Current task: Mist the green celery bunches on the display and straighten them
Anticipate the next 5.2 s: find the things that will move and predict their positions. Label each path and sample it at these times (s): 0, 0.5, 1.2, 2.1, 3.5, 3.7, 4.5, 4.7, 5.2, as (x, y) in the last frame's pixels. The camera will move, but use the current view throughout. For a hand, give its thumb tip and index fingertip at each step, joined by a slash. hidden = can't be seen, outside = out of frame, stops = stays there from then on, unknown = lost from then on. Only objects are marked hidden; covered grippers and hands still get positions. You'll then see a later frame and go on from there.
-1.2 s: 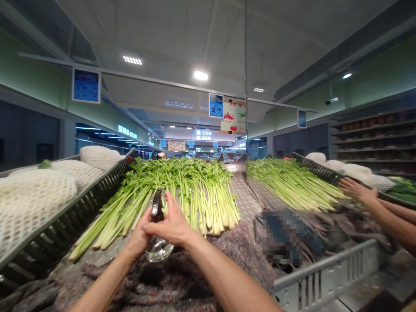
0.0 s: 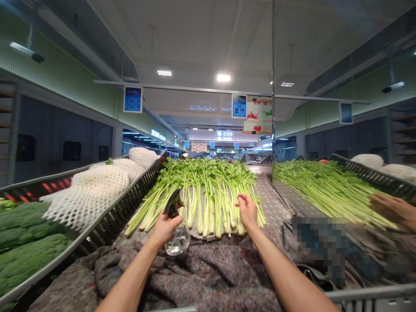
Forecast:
clear spray bottle with black trigger: (176, 229) (173, 225) (173, 224) (188, 235) (179, 230) (177, 227) (189, 220) (193, 225) (200, 217)
left hand: (183, 215)/(183, 209) (182, 214)/(179, 204) (180, 213)/(177, 202) (196, 220)/(195, 202) (186, 213)/(185, 203) (185, 212)/(183, 201) (196, 208)/(195, 195) (199, 210)/(199, 198) (207, 205)/(207, 194)
right hand: (240, 195)/(237, 194) (240, 197)/(237, 197) (240, 198)/(236, 199) (194, 212)/(193, 209) (241, 198)/(240, 194) (246, 204)/(245, 200) stops

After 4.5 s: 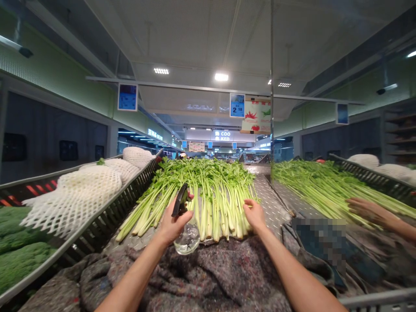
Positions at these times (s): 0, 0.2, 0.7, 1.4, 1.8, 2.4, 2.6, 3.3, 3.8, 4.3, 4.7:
clear spray bottle with black trigger: (185, 225) (188, 230) (197, 221) (208, 229) (220, 220) (220, 220) (228, 223) (230, 229) (228, 232) (223, 227) (219, 226)
left hand: (192, 212)/(192, 197) (196, 214)/(195, 201) (204, 208)/(204, 196) (214, 214)/(214, 201) (226, 207)/(225, 197) (227, 209)/(226, 198) (234, 211)/(234, 199) (237, 218)/(238, 206) (234, 220)/(236, 208) (228, 215)/(228, 203) (224, 213)/(224, 202)
right hand: (245, 205)/(243, 201) (246, 205)/(244, 201) (246, 205)/(244, 202) (252, 202)/(250, 199) (254, 200)/(255, 194) (245, 202)/(245, 194) (253, 201)/(253, 193) (257, 201)/(257, 194) (255, 203)/(255, 197) stops

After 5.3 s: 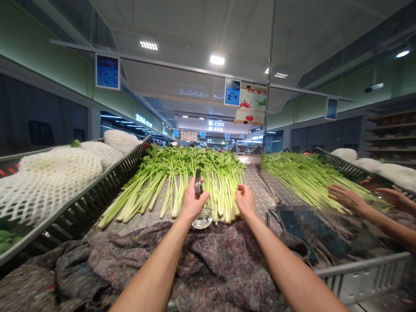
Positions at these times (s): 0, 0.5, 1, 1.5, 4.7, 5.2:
clear spray bottle with black trigger: (200, 205) (184, 202) (160, 205) (150, 201) hidden (143, 194)
mottled gray-brown felt cloth: (187, 263) (182, 267) (157, 268) (144, 267) (158, 270) (154, 268)
left hand: (205, 192)/(203, 182) (189, 190)/(187, 180) (166, 192)/(165, 181) (156, 190)/(154, 178) unknown
right hand: (237, 191)/(235, 186) (204, 255)/(193, 239) (200, 249)/(194, 248) (185, 249)/(178, 242) (256, 272)/(247, 250) (207, 291)/(201, 271)

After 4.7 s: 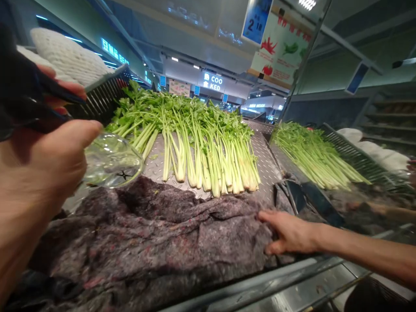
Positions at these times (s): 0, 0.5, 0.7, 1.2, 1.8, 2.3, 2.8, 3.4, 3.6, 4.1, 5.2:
clear spray bottle with black trigger: hidden (121, 153) (117, 154) (118, 155) (134, 165) (209, 181) (178, 172) (151, 174) (150, 172) (159, 175) (182, 161)
mottled gray-brown felt cloth: (156, 247) (150, 245) (165, 242) (172, 233) (185, 235) (196, 255) stops
right hand: (266, 244)/(255, 222) (216, 264)/(206, 242) (259, 238)/(251, 219) (262, 259)/(252, 233) (263, 234)/(258, 223) (241, 146)/(238, 142) (243, 158)/(240, 153) (243, 160)/(241, 155) (241, 161)/(239, 156) (242, 161)/(240, 156) (238, 160)/(237, 152)

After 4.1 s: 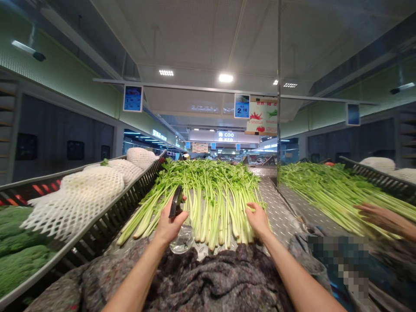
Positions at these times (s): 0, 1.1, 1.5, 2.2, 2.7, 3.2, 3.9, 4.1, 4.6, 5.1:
clear spray bottle with black trigger: (179, 226) (194, 215) (198, 219) (206, 224) (206, 229) (206, 228) (220, 226) (232, 226) (252, 215) (253, 218)
left hand: (185, 211)/(185, 199) (199, 201)/(198, 193) (204, 206)/(203, 196) (212, 211)/(212, 201) (214, 216)/(215, 204) (214, 213)/(214, 203) (228, 214)/(224, 198) (230, 215)/(224, 196) (200, 209)/(194, 198) (200, 208)/(195, 198)
right hand: (248, 209)/(246, 205) (242, 209)/(242, 202) (241, 210)/(241, 202) (239, 211)/(238, 204) (239, 211)/(237, 206) (237, 211)/(236, 205) (216, 219)/(221, 201) (227, 207)/(229, 202) (254, 198)/(254, 199) (253, 201)/(256, 200)

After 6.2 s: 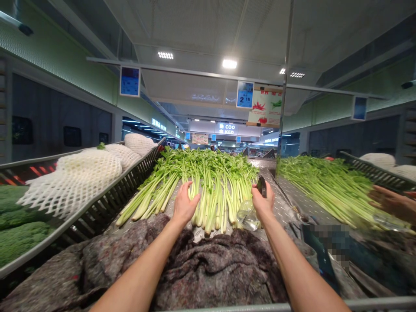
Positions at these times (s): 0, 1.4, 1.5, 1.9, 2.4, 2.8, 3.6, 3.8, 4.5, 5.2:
clear spray bottle with black trigger: (252, 206) (221, 199) (217, 205) (214, 207) (198, 214) (198, 218) (168, 214) (182, 194) (224, 205) (230, 208)
left hand: (197, 193)/(193, 182) (175, 189)/(170, 179) (172, 189)/(167, 181) (169, 186)/(166, 180) (163, 185)/(158, 178) (157, 184)/(154, 176) (133, 172)/(131, 164) (138, 175)/(137, 168) (177, 185)/(175, 179) (180, 188)/(179, 181)
right hand: (254, 188)/(255, 183) (222, 180)/(222, 174) (217, 181)/(217, 177) (214, 187)/(215, 180) (198, 191)/(197, 185) (197, 193)/(196, 188) (167, 187)/(169, 174) (184, 170)/(185, 162) (222, 187)/(221, 182) (228, 187)/(226, 182)

